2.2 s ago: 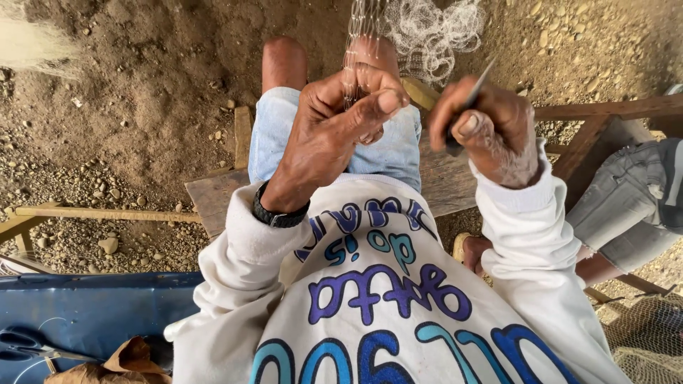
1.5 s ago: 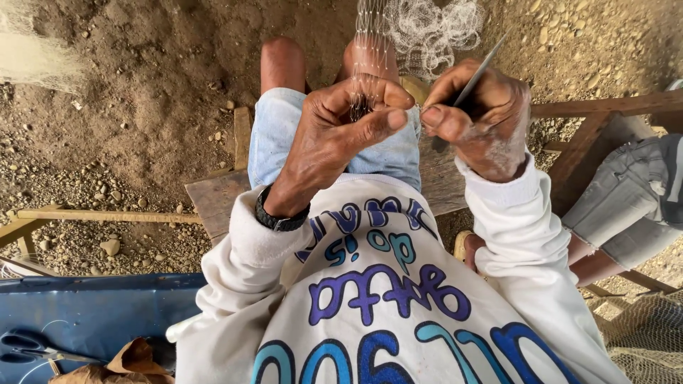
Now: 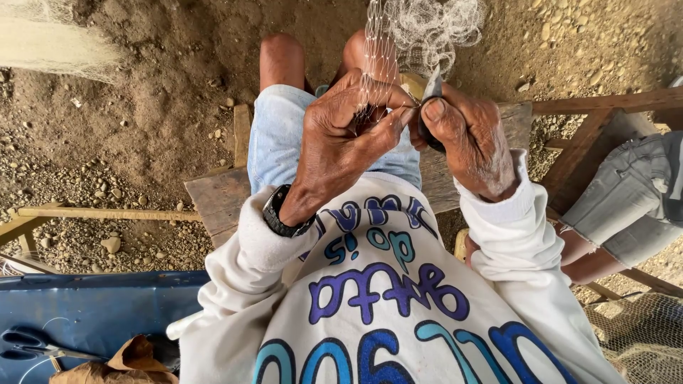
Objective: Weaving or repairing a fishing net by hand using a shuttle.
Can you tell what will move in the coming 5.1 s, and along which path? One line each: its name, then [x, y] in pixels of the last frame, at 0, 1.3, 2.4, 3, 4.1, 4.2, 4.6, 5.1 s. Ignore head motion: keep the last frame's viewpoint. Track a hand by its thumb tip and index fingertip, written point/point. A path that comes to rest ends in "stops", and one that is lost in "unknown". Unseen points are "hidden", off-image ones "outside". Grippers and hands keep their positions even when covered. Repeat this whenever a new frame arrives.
small dark pointed knife: [431, 105] [436, 114] [421, 128] [459, 136] [457, 103] [463, 102] [464, 95] [460, 101]
left hand: [405, 110]/[408, 111] [406, 137]/[404, 143] [411, 141]/[402, 147] [399, 115]/[400, 119] [402, 101]/[413, 91] [394, 95]/[405, 89] [394, 95]/[395, 107] [410, 105]/[404, 114]
right hand: [429, 102]/[435, 128] [455, 145]/[433, 91] [428, 135]/[415, 111] [513, 151]/[443, 158] [429, 108]/[428, 99] [437, 108]/[437, 101] [430, 98]/[428, 101] [431, 103]/[425, 106]

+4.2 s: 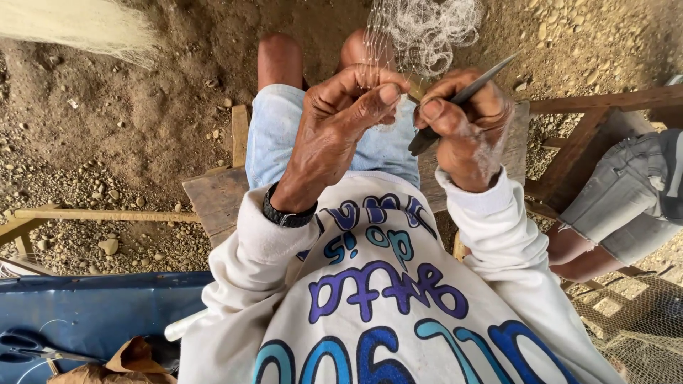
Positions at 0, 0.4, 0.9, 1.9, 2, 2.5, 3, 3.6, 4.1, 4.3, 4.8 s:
small dark pointed knife: [459, 100] [460, 94] [457, 99] [434, 119] [434, 117] [433, 116] [432, 121] [450, 114] [427, 116] [426, 115] [426, 139]
white nylon fishing net: [380, 45] [381, 45] [381, 49] [385, 51] [385, 51] [385, 53] [387, 54] [381, 57] [385, 60] [384, 59] [393, 61]
left hand: [390, 93]/[401, 87] [391, 94]/[391, 105] [407, 103]/[400, 112] [404, 110]/[410, 108] [405, 112]/[411, 103] [407, 113]/[414, 105] [413, 108]/[420, 111] [408, 121]/[391, 137] [410, 129]/[374, 140] [410, 127]/[370, 137] [412, 129]/[386, 142]
right hand: [433, 107]/[433, 99] [427, 96]/[425, 100] [428, 102]/[422, 105] [442, 113]/[410, 69] [442, 104]/[401, 113] [436, 101]/[399, 75] [435, 103]/[410, 146] [433, 122]/[442, 105] [428, 132]/[434, 106] [435, 140]/[435, 124] [439, 142]/[429, 118]

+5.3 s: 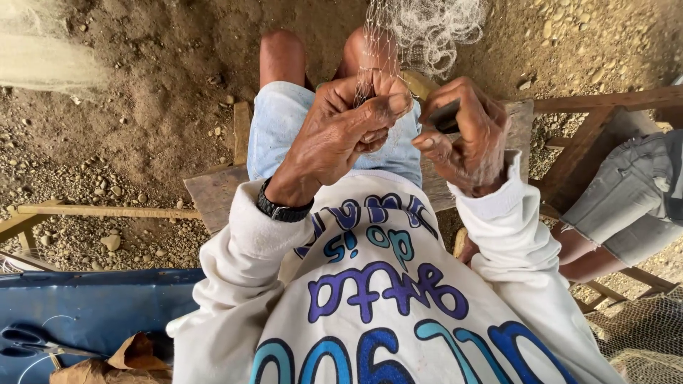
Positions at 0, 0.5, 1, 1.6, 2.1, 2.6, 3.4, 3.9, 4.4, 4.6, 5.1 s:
small dark pointed knife: [446, 117] [433, 114] [431, 118] [452, 120] [433, 129] [431, 127] [427, 138] [455, 141] [424, 131] [418, 131] [409, 127]
white nylon fishing net: [380, 48] [380, 50] [381, 52] [383, 56] [386, 56] [384, 57] [388, 59] [377, 53] stops
left hand: [402, 103]/[394, 114] [400, 107]/[400, 114] [402, 109]/[395, 122] [409, 118]/[405, 127] [410, 116]/[404, 129] [401, 124]/[402, 131] [407, 123]/[407, 135] [397, 108]/[396, 118] [399, 101]/[378, 114] [400, 104]/[391, 116] [398, 106]/[379, 119]
right hand: [419, 137]/[430, 108] [427, 123]/[427, 121] [428, 126]/[428, 128] [435, 152]/[436, 129] [490, 113]/[473, 137] [423, 138]/[436, 146] [432, 146]/[418, 141] [515, 149]/[435, 141] [405, 152]/[419, 116] [417, 142]/[417, 135] [416, 142]/[404, 149]

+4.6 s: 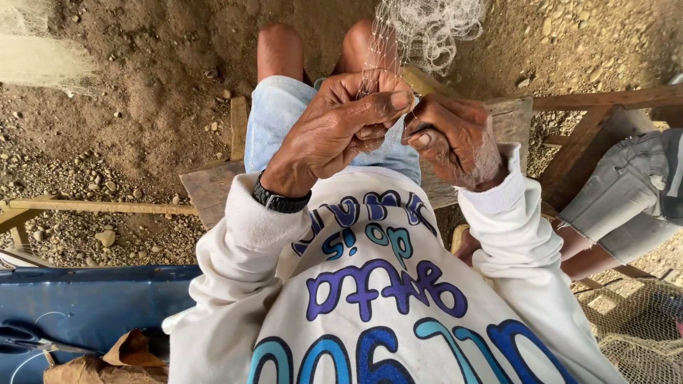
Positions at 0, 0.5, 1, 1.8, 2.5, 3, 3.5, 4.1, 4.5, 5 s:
small dark pointed knife: [420, 127] [413, 123] [413, 140] [437, 121] [427, 126] [430, 129] [429, 136] [445, 172] [458, 111] [458, 114]
white nylon fishing net: [384, 45] [384, 48] [388, 50] [390, 44] [387, 47] [384, 57] [382, 58] [384, 59] [375, 51] [403, 53]
left hand: [405, 99]/[396, 111] [404, 101]/[384, 115] [413, 107]/[400, 120] [412, 86]/[400, 111] [404, 93]/[393, 112] [415, 138]/[420, 129] [418, 133]/[415, 146] [420, 119]/[409, 134] [407, 101]/[410, 111] [368, 96]/[408, 57]
right hand: [420, 138]/[419, 131] [420, 139]/[407, 146] [420, 146]/[409, 163] [417, 142]/[432, 117] [430, 131]/[412, 151] [430, 127]/[420, 147] [427, 130]/[422, 166] [454, 160]/[431, 151] [419, 125]/[428, 106] [427, 118]/[430, 112]

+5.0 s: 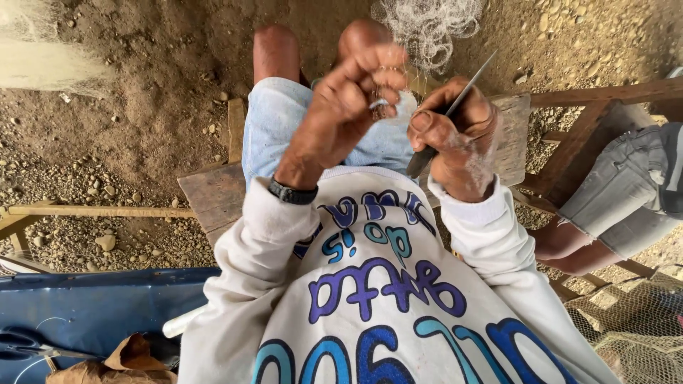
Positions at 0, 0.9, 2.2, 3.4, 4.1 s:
small dark pointed knife: [450, 112] [445, 101] [434, 97] [426, 123] [438, 102]
white nylon fishing net: [393, 51] [348, 41] outside [381, 7] [396, 7]
left hand: [358, 95]/[399, 55] [370, 96]/[374, 103] [404, 102]/[400, 104] [407, 118]/[400, 122] [422, 127]/[402, 143]
right hand: [419, 116]/[423, 110] [408, 102]/[419, 96] [420, 106]/[417, 99] [414, 124]/[426, 157] [460, 111]/[443, 125]

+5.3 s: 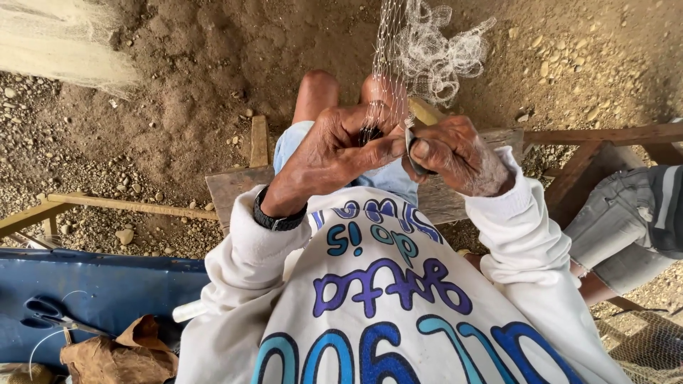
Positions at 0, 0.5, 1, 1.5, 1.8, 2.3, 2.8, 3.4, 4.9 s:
small dark pointed knife: [413, 149] [437, 127] [449, 113] [453, 108] [439, 125] [432, 121] [420, 134] [424, 134] [415, 144]
white nylon fishing net: [388, 68] [371, 52] [369, 57] [377, 60] [382, 59] [385, 62] [382, 64] [382, 70] [380, 76]
left hand: [407, 145]/[396, 152] [386, 108]/[389, 106] [390, 116]/[392, 119] [407, 133]/[401, 127] [413, 136]/[403, 129] [418, 138]/[404, 136] [421, 135]/[410, 132] [404, 147]/[389, 152] [406, 153]/[388, 152]
right hand: [414, 156]/[402, 155] [404, 141]/[411, 120] [412, 121]/[415, 128] [419, 131]/[425, 117] [414, 132]/[427, 117] [432, 123]/[418, 130] [423, 123]/[424, 144] [434, 114]/[431, 126] [421, 139]/[411, 132]

